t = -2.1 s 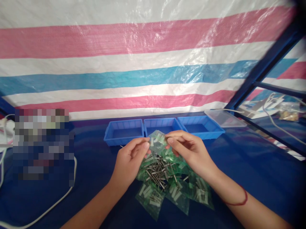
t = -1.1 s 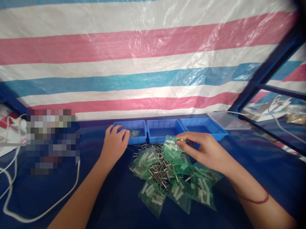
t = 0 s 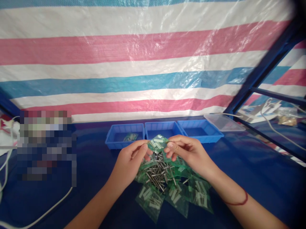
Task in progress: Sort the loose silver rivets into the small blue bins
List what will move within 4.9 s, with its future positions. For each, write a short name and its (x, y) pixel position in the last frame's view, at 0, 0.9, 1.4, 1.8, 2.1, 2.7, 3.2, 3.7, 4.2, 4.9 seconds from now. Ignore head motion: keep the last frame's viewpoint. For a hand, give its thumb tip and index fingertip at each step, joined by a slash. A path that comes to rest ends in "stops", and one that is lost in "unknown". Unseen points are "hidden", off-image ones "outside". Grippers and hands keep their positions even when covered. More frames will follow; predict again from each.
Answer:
small green plastic bag of parts: (158, 144) (124, 125) (121, 132) (119, 139) (119, 139) (119, 139) (119, 139) hidden hidden hidden
small green plastic bag of parts: (174, 163) (174, 163) (174, 163) (174, 163) (164, 161) (158, 149) (158, 146) (129, 130) (133, 139) (133, 139)
left hand: (147, 146)/(151, 144) (120, 128)/(117, 121) (121, 132)/(122, 127) (145, 148)/(149, 144) (157, 157)/(158, 157) (149, 149)/(150, 154) (150, 148)/(149, 142) (122, 130)/(123, 123) (132, 135)/(135, 129) (154, 165)/(154, 157)
right hand: (169, 145)/(166, 147) (174, 142)/(176, 148) (169, 149)/(180, 159) (169, 156)/(170, 160) (170, 153)/(167, 153) (168, 147)/(170, 154) (169, 146)/(165, 144) (166, 150)/(166, 155) (157, 168)/(152, 166) (160, 157)/(155, 159)

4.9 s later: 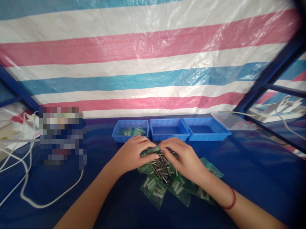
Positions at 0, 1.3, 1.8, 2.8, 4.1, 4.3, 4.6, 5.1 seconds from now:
small green plastic bag of parts: (151, 151) (158, 139) (132, 124) (137, 132) (137, 132) (137, 132) hidden hidden
small green plastic bag of parts: (204, 193) (204, 193) (204, 193) (200, 162) (164, 143) (163, 143) (136, 126) (136, 131)
small green plastic bag of parts: (211, 169) (211, 169) (211, 169) (211, 169) hidden hidden hidden (204, 169)
left hand: (158, 157)/(158, 150) (153, 140)/(151, 139) (129, 124)/(128, 122) (155, 144)/(158, 141) (156, 142)/(155, 139) (156, 144)/(156, 138) (130, 126)/(128, 121) (128, 130)/(126, 132)
right hand: (164, 150)/(160, 152) (168, 144)/(163, 139) (194, 140)/(194, 147) (200, 155)/(201, 156) (174, 145)/(174, 143) (173, 145)/(175, 139) (179, 142)/(178, 136) (202, 167)/(202, 158)

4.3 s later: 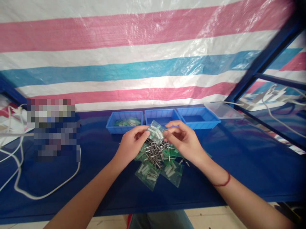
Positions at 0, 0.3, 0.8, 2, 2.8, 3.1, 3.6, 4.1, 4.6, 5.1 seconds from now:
small green plastic bag of parts: (156, 132) (129, 117) (130, 123) hidden hidden hidden hidden hidden hidden hidden
small green plastic bag of parts: hidden hidden (194, 155) (156, 130) (157, 129) (157, 127) (142, 119) (129, 121) hidden hidden
small green plastic bag of parts: (178, 151) (178, 151) (178, 151) (178, 151) (178, 151) (178, 151) (178, 151) (178, 151) (179, 149) (175, 136)
left hand: (149, 133)/(149, 128) (123, 117)/(121, 113) (121, 122)/(120, 124) (147, 136)/(149, 137) (151, 136)/(152, 135) (147, 132)/(149, 129) (134, 123)/(134, 119) (120, 120)/(120, 119) (138, 127)/(141, 125) (147, 135)/(151, 133)
right hand: (165, 133)/(166, 128) (170, 130)/(170, 125) (192, 152)/(192, 145) (157, 130)/(158, 123) (165, 128)/(166, 133) (168, 125)/(162, 130) (166, 130)/(164, 122) (182, 146)/(182, 142) (180, 156)/(178, 147) (180, 134)/(177, 137)

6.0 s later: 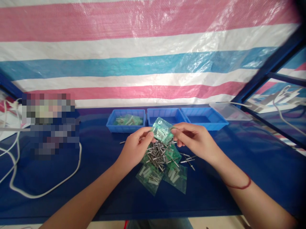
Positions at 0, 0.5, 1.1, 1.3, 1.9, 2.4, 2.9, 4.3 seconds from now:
small green plastic bag of parts: (163, 130) (161, 133) (125, 119) (127, 120) hidden hidden hidden hidden
small green plastic bag of parts: (179, 137) (179, 137) (179, 137) (179, 137) (181, 136) (161, 131) (163, 132) (129, 120)
left hand: (154, 134)/(155, 132) (153, 133)/(153, 133) (120, 118)/(120, 116) (122, 120)/(121, 120) (147, 131)/(150, 129) (153, 131)/(153, 135) (153, 134)/(154, 137) (127, 121)/(126, 118)
right hand: (172, 133)/(171, 134) (171, 134)/(167, 130) (184, 131)/(181, 133) (188, 142)/(186, 139) (186, 129)/(186, 132) (171, 135)/(171, 139) (172, 134)/(174, 141) (163, 163)/(157, 148)

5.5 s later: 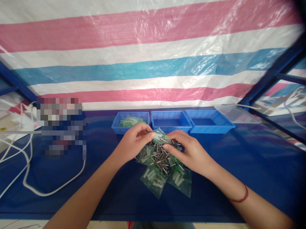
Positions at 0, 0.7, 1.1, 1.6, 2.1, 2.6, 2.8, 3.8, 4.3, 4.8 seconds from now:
small green plastic bag of parts: (160, 137) (162, 134) (162, 134) (132, 117) (133, 121) hidden hidden hidden hidden hidden
small green plastic bag of parts: (154, 180) (154, 180) (154, 180) (154, 180) (154, 180) (149, 178) (146, 177) (159, 136) stops
left hand: (153, 134)/(152, 135) (155, 134)/(158, 132) (155, 133)/(159, 134) (127, 117)/(126, 113) (128, 119)/(126, 115) (139, 124)/(141, 121) (142, 126)/(144, 124) (153, 132)/(154, 132) (153, 134)/(155, 134) (155, 133)/(156, 134)
right hand: (166, 148)/(165, 142) (172, 137)/(168, 137) (174, 137)/(170, 133) (175, 137)/(172, 131) (162, 199)/(151, 170) (153, 199)/(150, 174) (151, 198)/(149, 173) (170, 142)/(168, 143) (170, 140)/(169, 143) (172, 142)/(169, 136)

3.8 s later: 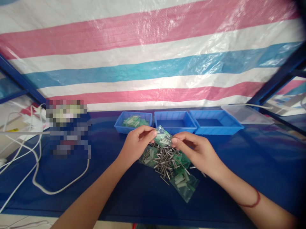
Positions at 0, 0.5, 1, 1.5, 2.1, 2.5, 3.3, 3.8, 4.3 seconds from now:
small green plastic bag of parts: (163, 137) (164, 137) (165, 136) (164, 135) (128, 116) (132, 121) hidden hidden hidden
small green plastic bag of parts: (149, 156) (149, 156) (149, 156) (149, 156) (149, 156) (149, 156) (153, 139) (163, 138) (164, 135)
left hand: (157, 133)/(157, 133) (157, 135)/(159, 135) (159, 134)/(160, 135) (157, 138)/(163, 132) (125, 117)/(124, 111) (142, 134)/(144, 133) (149, 137)/(146, 139) (157, 138)/(157, 138) (155, 130)/(161, 133)
right hand: (174, 143)/(172, 145) (174, 141)/(173, 145) (176, 144)/(173, 137) (174, 145)/(172, 141) (173, 147)/(170, 143) (167, 155)/(164, 156) (168, 152)/(164, 147) (173, 142)/(172, 145) (175, 143)/(171, 140)

